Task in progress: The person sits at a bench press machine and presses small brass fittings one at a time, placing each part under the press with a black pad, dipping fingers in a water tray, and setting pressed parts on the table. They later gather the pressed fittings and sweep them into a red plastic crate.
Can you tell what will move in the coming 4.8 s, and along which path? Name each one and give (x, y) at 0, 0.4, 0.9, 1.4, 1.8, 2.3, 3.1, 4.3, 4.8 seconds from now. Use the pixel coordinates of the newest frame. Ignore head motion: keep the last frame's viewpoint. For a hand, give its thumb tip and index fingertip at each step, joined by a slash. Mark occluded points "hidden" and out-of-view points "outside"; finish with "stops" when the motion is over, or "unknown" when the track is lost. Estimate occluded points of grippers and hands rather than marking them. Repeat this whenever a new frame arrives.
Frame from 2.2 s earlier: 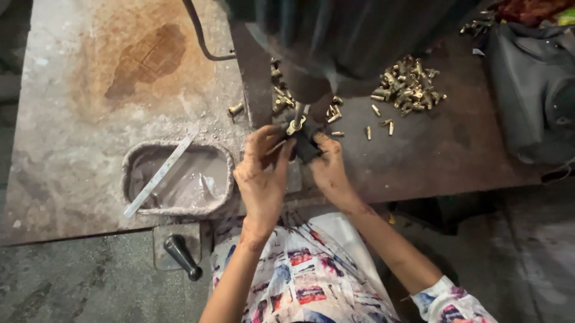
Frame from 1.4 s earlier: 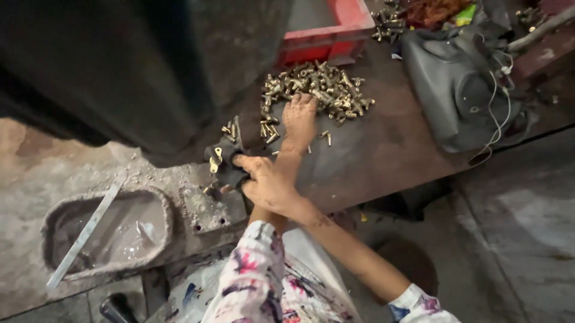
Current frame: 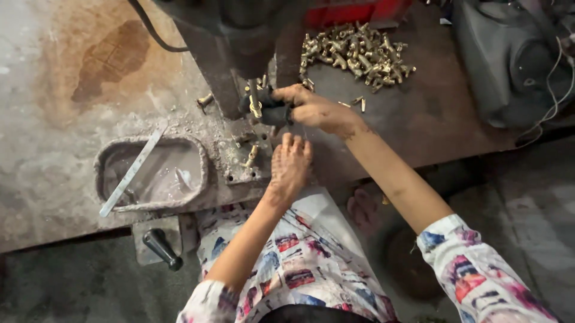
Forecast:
brass valve fitting: (255, 106) (279, 104) (287, 115) (282, 111) (281, 106) (280, 112) hidden hidden (321, 225)
left hand: (301, 155)/(303, 140) (218, 181)/(222, 171) (202, 185)/(204, 178) (248, 187)/(243, 179) (244, 161)/(236, 152) (242, 156)/(235, 143) (254, 127)/(256, 104) (290, 208)/(292, 205) (304, 205)/(321, 215)
right hand: (295, 118)/(275, 97) (301, 136)/(297, 115) (299, 137)/(288, 115) (304, 142)/(301, 120) (306, 138)/(303, 115) (302, 141)/(302, 118) (296, 116)/(282, 107) (307, 134)/(307, 119) (381, 171)/(374, 153)

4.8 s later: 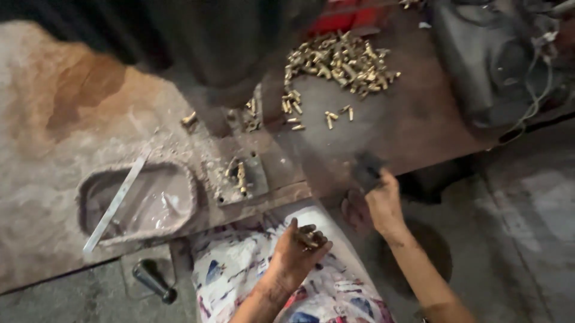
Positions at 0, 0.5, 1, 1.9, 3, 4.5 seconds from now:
pile of brass fittings: (341, 63) (341, 63) (338, 75) (342, 107) (350, 123) (343, 136)
left hand: (293, 220)/(311, 228) (341, 116)/(328, 100) (367, 65)/(355, 38) (367, 130)/(354, 108) (347, 127)/(340, 112) (305, 146)/(302, 122)
right hand: (364, 179)/(355, 161) (402, 132)/(412, 118) (378, 84)/(388, 68) (392, 140)/(398, 125) (353, 168)/(387, 146) (350, 170)/(380, 156)

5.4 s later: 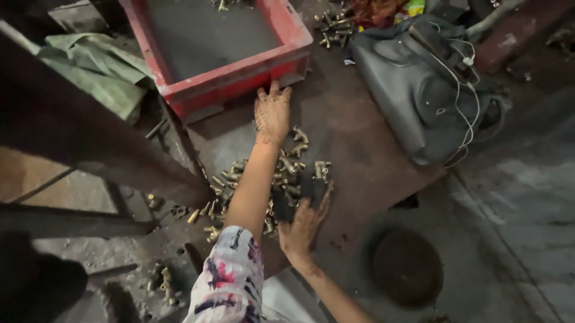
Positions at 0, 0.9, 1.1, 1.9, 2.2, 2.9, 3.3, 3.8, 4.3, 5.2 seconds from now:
pile of brass fittings: (270, 184) (251, 217) (254, 231) (238, 229) (210, 270) outside stops
brass valve fitting: (167, 284) (167, 284) (167, 284) (167, 284) (167, 284) (167, 284) (164, 276) (160, 266) (135, 231) (127, 243)
left hand: (288, 105)/(289, 89) (257, 163)/(261, 148) (254, 190)/(255, 173) (272, 154)/(263, 140) (267, 199)/(265, 174) (215, 315)/(215, 298) outside (158, 293)/(137, 279) (145, 243)/(124, 231) (136, 250)/(116, 240)
right hand: (281, 208)/(312, 181) (276, 211)/(299, 182) (278, 205)/(304, 174) (285, 196)/(307, 168) (291, 188)/(309, 171) (288, 167)/(301, 152) (191, 254)/(162, 256) (203, 269)/(186, 248) (259, 280)/(241, 248) (174, 95)/(185, 54)

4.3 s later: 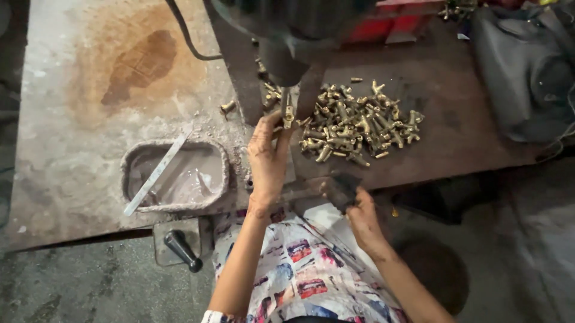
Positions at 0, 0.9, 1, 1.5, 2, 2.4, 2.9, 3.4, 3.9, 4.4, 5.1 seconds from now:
brass valve fitting: (287, 117) (278, 120) (278, 120) (282, 128) (283, 127) (286, 126) (283, 118) (281, 111) stops
brass valve fitting: hidden hidden hidden hidden hidden hidden hidden hidden (329, 167) (306, 166) (270, 165)
left hand: (290, 129)/(283, 113) (283, 131)/(276, 116) (286, 129)/(278, 116) (290, 134)/(288, 117) (291, 133)/(290, 116) (292, 131)/(291, 115) (293, 123)/(282, 111) (325, 169)/(322, 147) (321, 171)/(320, 166) (292, 176)/(300, 160) (304, 164)/(305, 147)
right hand: (344, 205)/(336, 176) (317, 44)/(339, 13) (321, 44)/(346, 16) (318, 55)/(343, 23) (325, 51)/(339, 29) (328, 54)/(346, 36) (314, 152)/(304, 127) (311, 123)/(298, 104) (300, 126)/(284, 115) (302, 129)/(288, 115) (307, 132)/(300, 108)

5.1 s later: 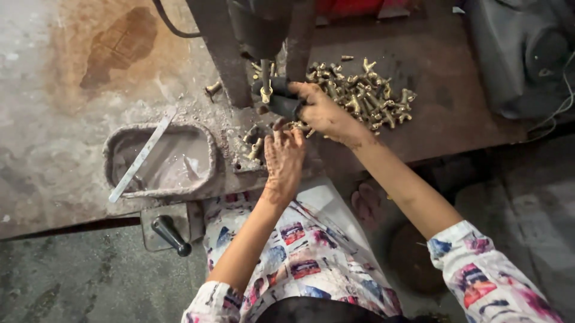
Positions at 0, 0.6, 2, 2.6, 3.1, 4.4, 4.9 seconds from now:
brass valve fitting: (266, 92) (286, 94) (279, 97) (280, 91) (275, 88) hidden hidden
left hand: (293, 147)/(294, 130) (193, 178)/(197, 169) (251, 157)/(244, 148) (246, 160)/(240, 147) (251, 176)/(240, 159) (253, 146)/(246, 125) (246, 157)/(241, 141)
right hand: (294, 113)/(287, 87) (303, 127)/(300, 102) (298, 132)/(285, 107) (303, 123)/(300, 99) (299, 125)/(295, 102) (376, 56)/(363, 24) (288, 149)/(274, 143)

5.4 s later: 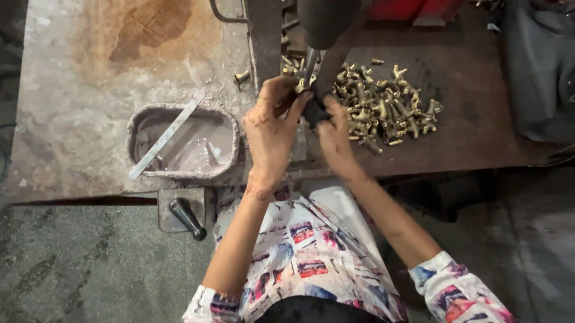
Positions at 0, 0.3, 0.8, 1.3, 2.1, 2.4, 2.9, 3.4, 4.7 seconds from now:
brass valve fitting: (303, 85) (298, 86) (292, 84) (299, 82) (290, 86) (299, 79) (299, 90) (292, 91) (301, 78)
brass valve fitting: hidden hidden (346, 159) (319, 150) (272, 135) stops
left hand: (304, 95)/(291, 78) (316, 160)/(321, 150) (335, 170)/(344, 153) (292, 161)/(304, 141) (307, 139)/(309, 124) (242, 158)/(243, 149) (215, 163)/(221, 155) (250, 172)/(247, 162) (273, 131)/(270, 114)
right hand: (320, 120)/(312, 102) (324, 109)/(318, 88) (314, 105)/(300, 84) (312, 99)/(294, 83) (320, 104)/(308, 80) (323, 118)/(319, 92) (318, 122)/(313, 101) (314, 122)/(307, 96) (314, 112)/(312, 86)

